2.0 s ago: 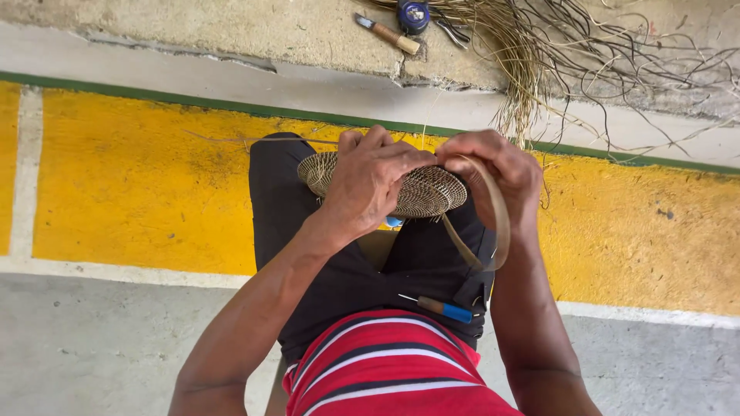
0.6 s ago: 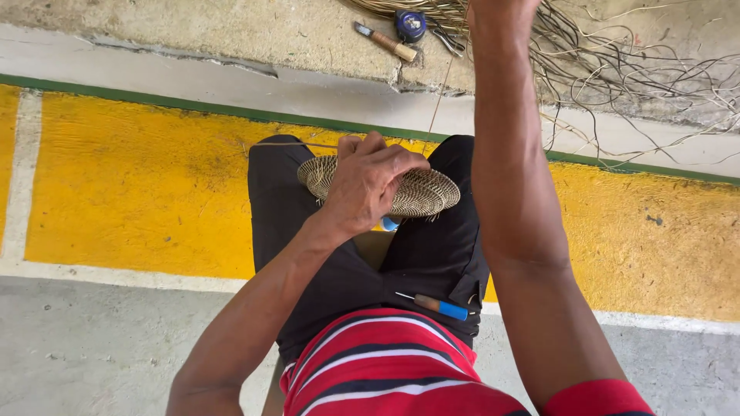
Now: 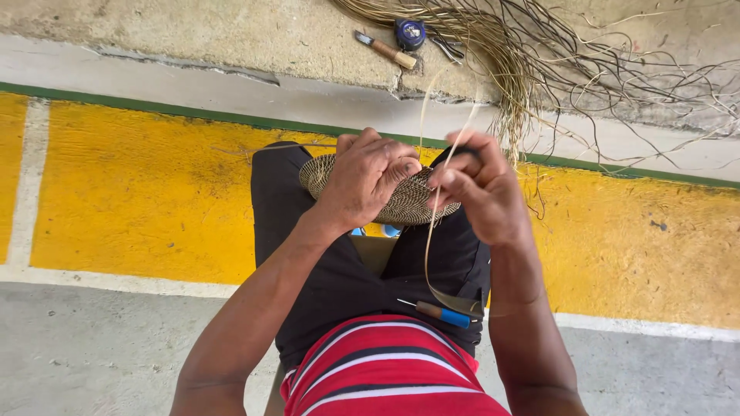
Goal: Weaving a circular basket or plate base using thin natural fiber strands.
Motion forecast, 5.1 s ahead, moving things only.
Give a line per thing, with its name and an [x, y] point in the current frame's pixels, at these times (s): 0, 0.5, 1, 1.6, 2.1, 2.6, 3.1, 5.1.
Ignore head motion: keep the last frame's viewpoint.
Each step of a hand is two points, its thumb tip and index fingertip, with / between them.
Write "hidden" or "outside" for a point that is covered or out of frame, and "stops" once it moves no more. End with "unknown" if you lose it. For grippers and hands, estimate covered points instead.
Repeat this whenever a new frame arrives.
round woven basket base: [382, 190] [379, 191] [378, 189] [378, 190] [380, 190] [382, 212] [388, 205] [379, 197]
thin pale weaving strand: [445, 168] [448, 245] [465, 178] [437, 94] [461, 85] [508, 264] hidden [414, 120]
left hand: [418, 169]/[413, 161] [419, 170]/[418, 164] [417, 151]/[408, 162] [402, 173]/[416, 154] [399, 172]/[416, 155] [380, 218]/[419, 203] [409, 204]/[442, 178] [405, 179]/[422, 170]
right hand: [453, 166]/[460, 140] [426, 174]/[413, 184] [560, 212]/[557, 185] [434, 178]/[443, 177] [422, 177]/[429, 174] [414, 210]/[407, 202] unknown

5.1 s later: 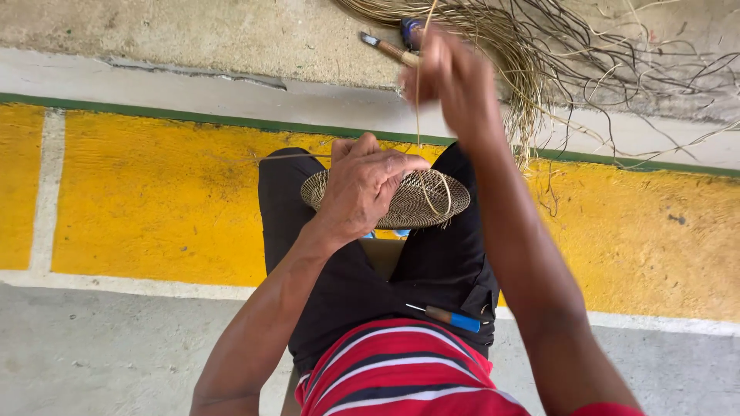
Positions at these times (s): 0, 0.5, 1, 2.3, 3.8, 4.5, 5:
thin pale weaving strand: [417, 116] [434, 105] hidden [432, 276] [424, 115] [413, 116] [417, 130]
left hand: [411, 178]/[428, 169] [413, 180]/[432, 170] [409, 164]/[412, 153] [401, 162]/[411, 149] [399, 185]/[421, 170] stops
right hand: [437, 47]/[423, 48] [462, 10]/[447, 43] unknown

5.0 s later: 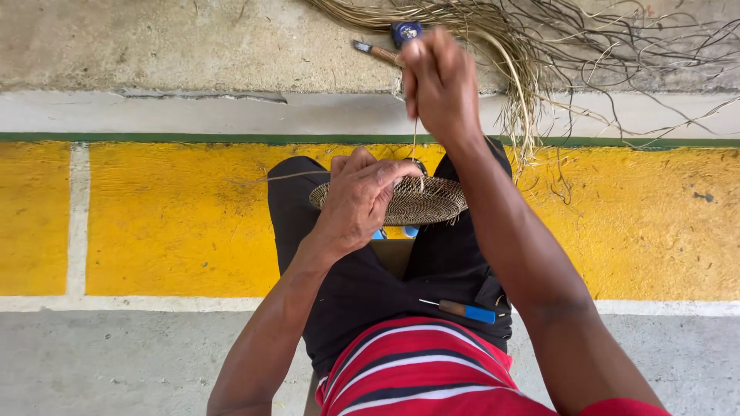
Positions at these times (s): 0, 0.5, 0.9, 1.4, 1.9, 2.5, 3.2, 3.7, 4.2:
round woven basket base: [391, 200] [389, 200] [385, 201] [382, 200] [379, 198] [379, 198] [382, 213] [387, 207] [400, 209]
thin pale weaving strand: [415, 133] [416, 127] [416, 122] [481, 191] [543, 62] [539, 91] [495, 186] [428, 135] [451, 98]
left hand: [401, 186]/[419, 173] [395, 183]/[416, 164] [409, 181]/[414, 157] [399, 159]/[404, 155] [387, 167]/[390, 156] [386, 169]/[390, 158] [392, 203]/[388, 194] [399, 199]/[399, 188] [399, 174]/[409, 164]

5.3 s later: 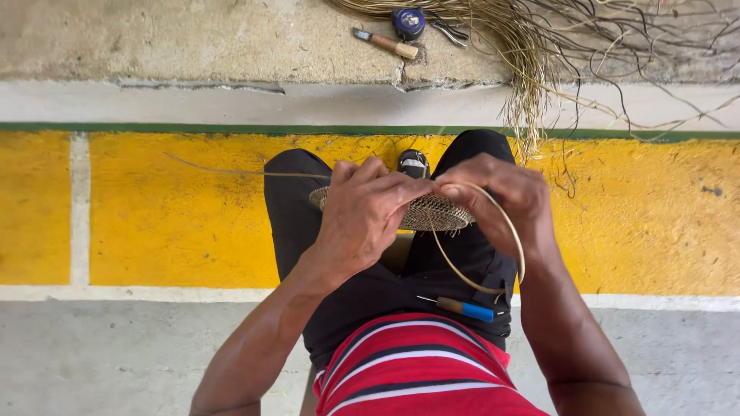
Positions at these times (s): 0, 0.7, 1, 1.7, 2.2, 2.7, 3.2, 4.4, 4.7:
thin pale weaving strand: [515, 237] [430, 123] [511, 169] [433, 142] [383, 125] [418, 95] [433, 81] [405, 99] [493, 178]
left hand: [409, 204]/[432, 183] [419, 190]/[439, 170] [421, 195]/[442, 179] [410, 163]/[419, 151] [416, 157]/[414, 154] [409, 159]/[414, 152] [401, 167]/[414, 148] [403, 172]/[418, 159] [406, 172]/[418, 161]
right hand: [450, 176]/[450, 171] [452, 60]/[435, 66] [451, 115]/[444, 125] unknown

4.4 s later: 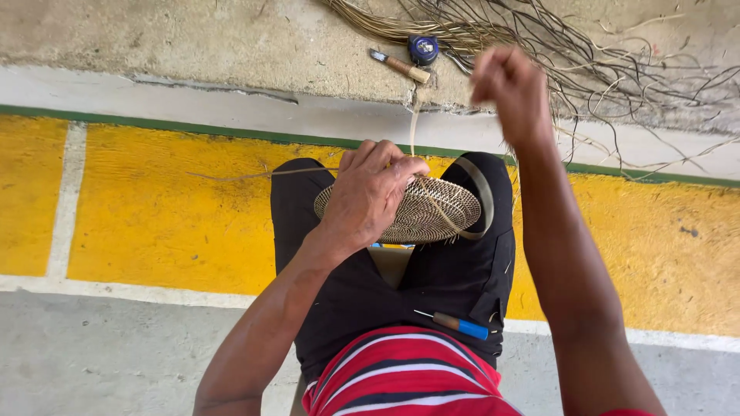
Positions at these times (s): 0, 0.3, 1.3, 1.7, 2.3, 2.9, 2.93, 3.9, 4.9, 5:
thin pale weaving strand: [414, 121] [496, 198] [441, 131] [501, 197] [428, 131] [407, 148] [407, 151] [399, 114] [413, 253] [394, 262]
left hand: [412, 187]/[427, 175] [414, 187]/[426, 178] [420, 197]/[439, 181] [418, 200]/[438, 182] [414, 180]/[421, 158] [424, 181]/[424, 176] [423, 178]/[422, 179] [400, 177]/[403, 166] [408, 195]/[415, 185] [407, 197]/[419, 183]
right hand: [492, 69]/[481, 71] [445, 159]/[437, 152] [482, 10]/[462, 42] [445, 157]/[439, 153] [472, 6]/[458, 20] [434, 200]/[424, 196] [435, 201]/[423, 198] [421, 196]/[428, 190] [430, 164]/[424, 163] [431, 185]/[425, 180]

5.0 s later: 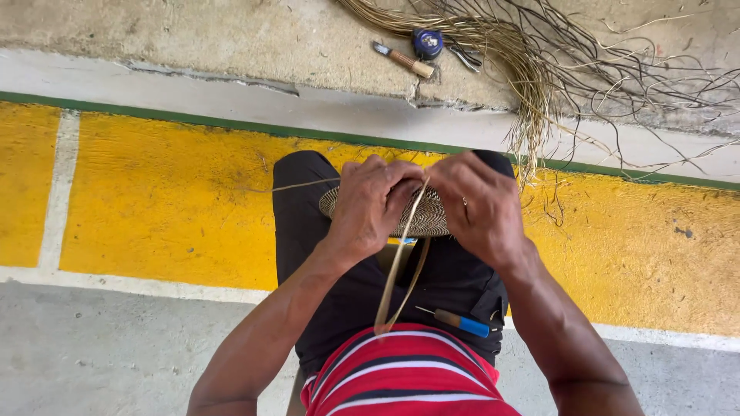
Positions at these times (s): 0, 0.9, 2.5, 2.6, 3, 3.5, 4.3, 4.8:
thin pale weaving strand: [399, 254] [423, 144] hidden hidden [424, 103] [441, 112] [457, 70] [610, 160]
left hand: [413, 187]/[425, 174] [419, 191]/[434, 180] [429, 169]/[442, 160] [429, 166]/[441, 154] [435, 162]/[437, 151] [428, 159]/[437, 151] [419, 165]/[438, 149] [422, 167]/[440, 153]
right hand: [438, 175]/[432, 171] [485, 41]/[468, 57] unknown

